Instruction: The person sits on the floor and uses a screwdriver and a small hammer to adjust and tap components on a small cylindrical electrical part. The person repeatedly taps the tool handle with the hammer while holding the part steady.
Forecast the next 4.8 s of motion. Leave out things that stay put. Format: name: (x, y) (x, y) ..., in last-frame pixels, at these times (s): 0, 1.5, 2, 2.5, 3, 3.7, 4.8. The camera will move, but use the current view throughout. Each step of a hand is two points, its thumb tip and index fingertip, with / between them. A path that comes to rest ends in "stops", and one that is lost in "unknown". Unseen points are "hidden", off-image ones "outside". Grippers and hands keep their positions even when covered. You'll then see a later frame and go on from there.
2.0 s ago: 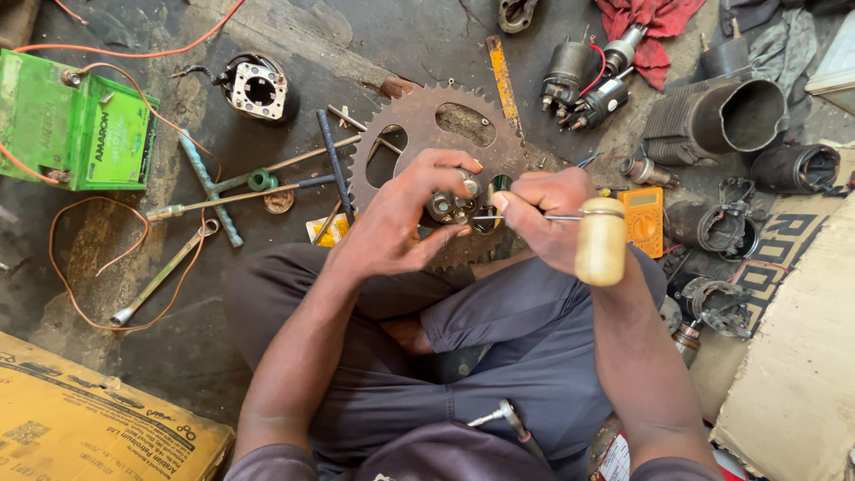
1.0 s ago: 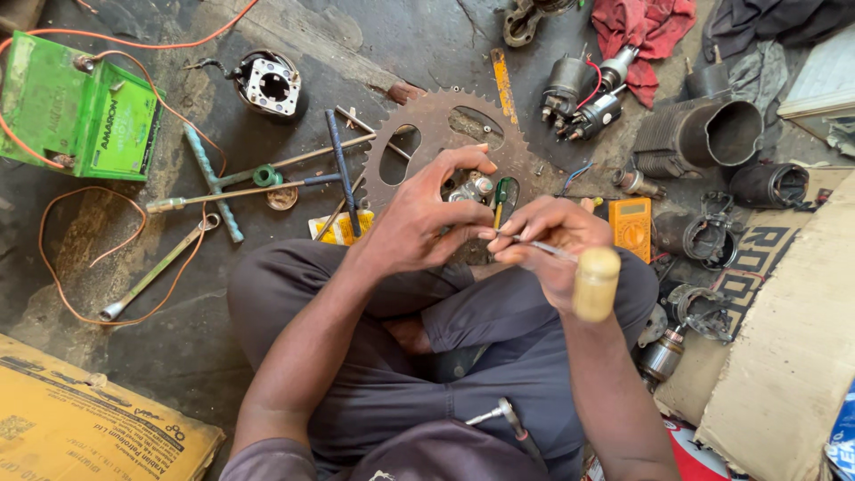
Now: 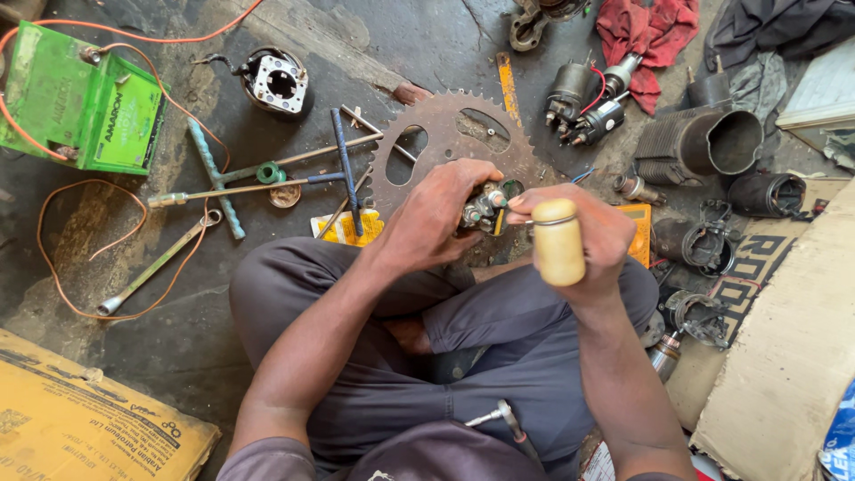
screwdriver with cream handle: (556, 232) (590, 158) (607, 187) (599, 257) (597, 252) (601, 222) (612, 197)
right hand: (533, 212)/(525, 200) (535, 181)/(537, 175) (545, 192)/(551, 184) (544, 224)/(555, 220) (543, 225)/(557, 218) (545, 206)/(550, 204) (550, 195)/(558, 189)

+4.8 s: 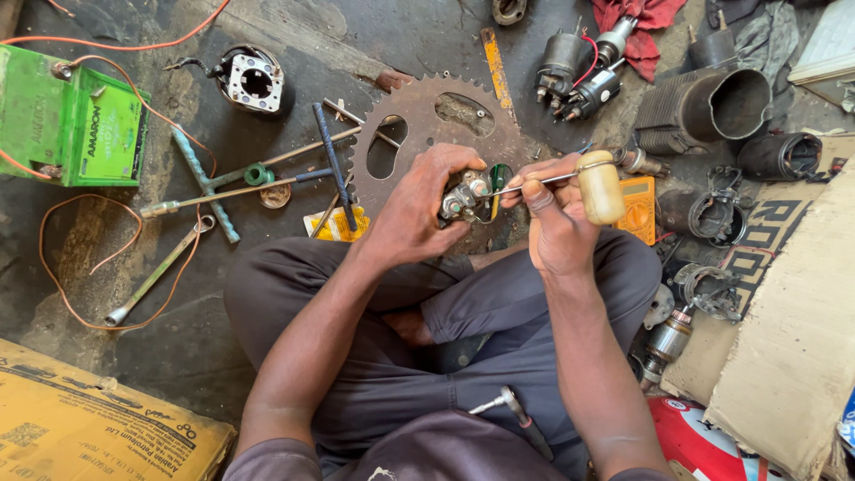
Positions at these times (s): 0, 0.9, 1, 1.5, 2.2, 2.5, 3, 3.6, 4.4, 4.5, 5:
screwdriver with cream handle: (596, 180) (593, 188) (596, 185) (589, 197) (608, 209) (584, 233) (606, 233) (518, 256) (587, 143) (600, 168) (594, 197)
left hand: (467, 221)/(477, 161) (465, 221)/(476, 162) (465, 220)/(476, 161) (471, 225)/(480, 169) (475, 224)/(488, 175) (493, 236)/(487, 180) (463, 221)/(487, 183) (469, 218)/(479, 176) (466, 220)/(471, 186) stops
right hand: (530, 183)/(540, 177) (526, 185)/(537, 181) (525, 185)/(537, 177) (522, 195)/(528, 191) (542, 199)/(548, 191) (525, 216)/(538, 201) (539, 208)/(554, 201) (501, 225)/(503, 214) (525, 169)/(538, 160) (527, 179)/(537, 172) (523, 193)/(537, 186)

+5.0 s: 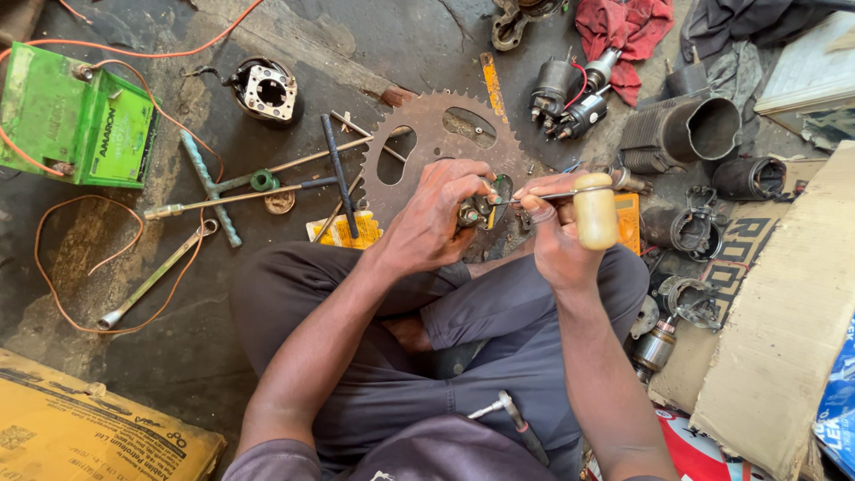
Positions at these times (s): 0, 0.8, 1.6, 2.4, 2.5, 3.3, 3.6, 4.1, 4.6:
screwdriver with cream handle: (593, 202) (593, 197) (577, 208) (573, 140) (573, 137) (528, 275) (535, 252) (576, 145) (591, 191)
left hand: (473, 221)/(484, 187) (474, 221)/(483, 188) (476, 221)/(485, 190) (475, 221)/(469, 190) stops
right hand: (528, 198)/(541, 191) (530, 195)/(542, 187) (516, 195)/(527, 194) (519, 177)/(528, 159) (516, 175)/(523, 166) (504, 239)/(509, 229) (513, 226)/(516, 213) (518, 181)/(526, 164) (524, 188)/(541, 181)

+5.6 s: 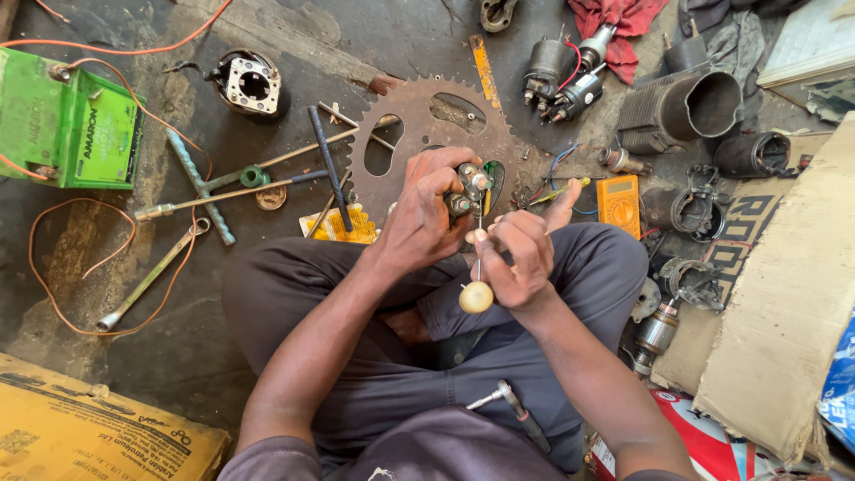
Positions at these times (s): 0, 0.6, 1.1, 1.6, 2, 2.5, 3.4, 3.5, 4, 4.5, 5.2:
small cylindrical starter solenoid: (466, 191) (467, 193) (459, 196) (456, 209) (459, 211) (461, 210) (438, 180) (433, 179) (451, 176) (441, 165) (476, 216)
screwdriver with cream handle: (476, 291) (548, 284) (617, 220) (583, 266) (531, 289) (563, 193) (669, 246) (674, 249) (699, 265) (697, 260) (636, 322)
left hand: (476, 204)/(454, 184) (471, 199)/(455, 182) (470, 210)/(467, 161) (474, 219)/(475, 177) (471, 224)/(477, 177) (469, 221)/(474, 178) (475, 198)/(454, 151) (477, 199)/(451, 147) (486, 200)/(452, 135) (468, 182)/(420, 122) (514, 244)/(486, 173)
right hand: (476, 236)/(483, 238) (521, 232)/(525, 228) (551, 218)/(596, 191) (552, 235)/(582, 232) (506, 244)/(538, 248) (532, 174)/(544, 161) (635, 223)/(665, 217) (638, 226)/(667, 222) (664, 237)/(695, 233) (665, 234)/(695, 233) (605, 280)/(642, 281)

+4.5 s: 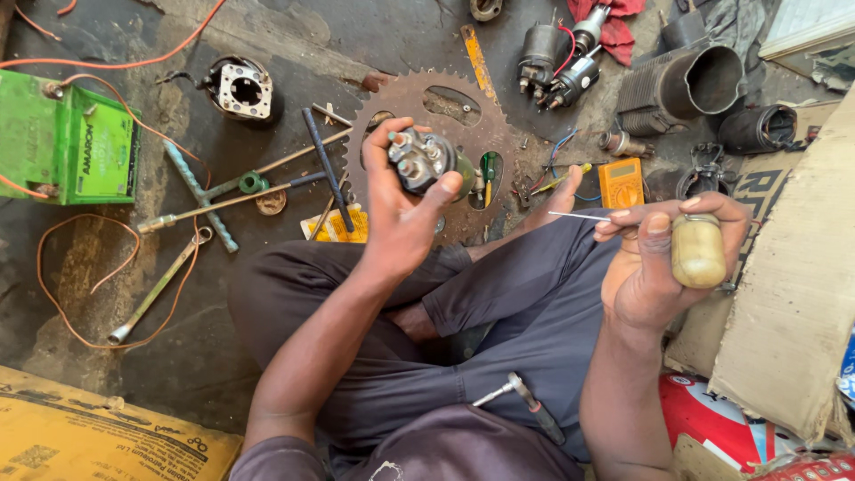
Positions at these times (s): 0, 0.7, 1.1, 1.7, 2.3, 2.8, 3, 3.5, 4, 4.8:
small cylindrical starter solenoid: (429, 163) (468, 212) (474, 229) stops
screwdriver with cream handle: (695, 242) (633, 308) (584, 315) (473, 316) (479, 317) (520, 327) (529, 315) (487, 321) stops
left hand: (457, 178)/(405, 121) (508, 237)/(474, 167) (510, 257)/(494, 191) (508, 241)/(489, 193) (498, 235)/(487, 193) stops
right hand: (660, 217)/(691, 214) (599, 267)/(637, 267) (559, 265)/(598, 272) (487, 270)/(489, 283) (482, 271)/(496, 293) (516, 279)/(538, 290) (517, 274)/(543, 281) (484, 274)/(493, 287) (488, 274)/(497, 289) (487, 279)/(496, 293)

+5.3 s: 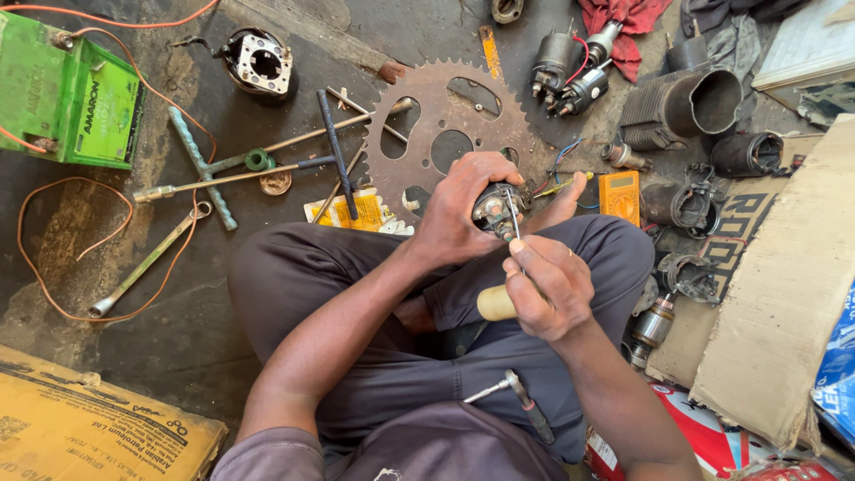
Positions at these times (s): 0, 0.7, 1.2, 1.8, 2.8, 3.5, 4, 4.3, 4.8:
screwdriver with cream handle: (502, 301) (464, 164) (614, 168) (485, 298) (531, 304) (567, 279) (485, 298) (502, 301) (614, 217)
right hand: (504, 255)/(514, 270) (498, 167)/(465, 132) (569, 153)/(587, 146) (495, 256)/(494, 265) (520, 260)/(548, 275) (556, 240)/(577, 244) (491, 265)/(497, 273) (501, 259)/(517, 269) (584, 190)/(606, 195)

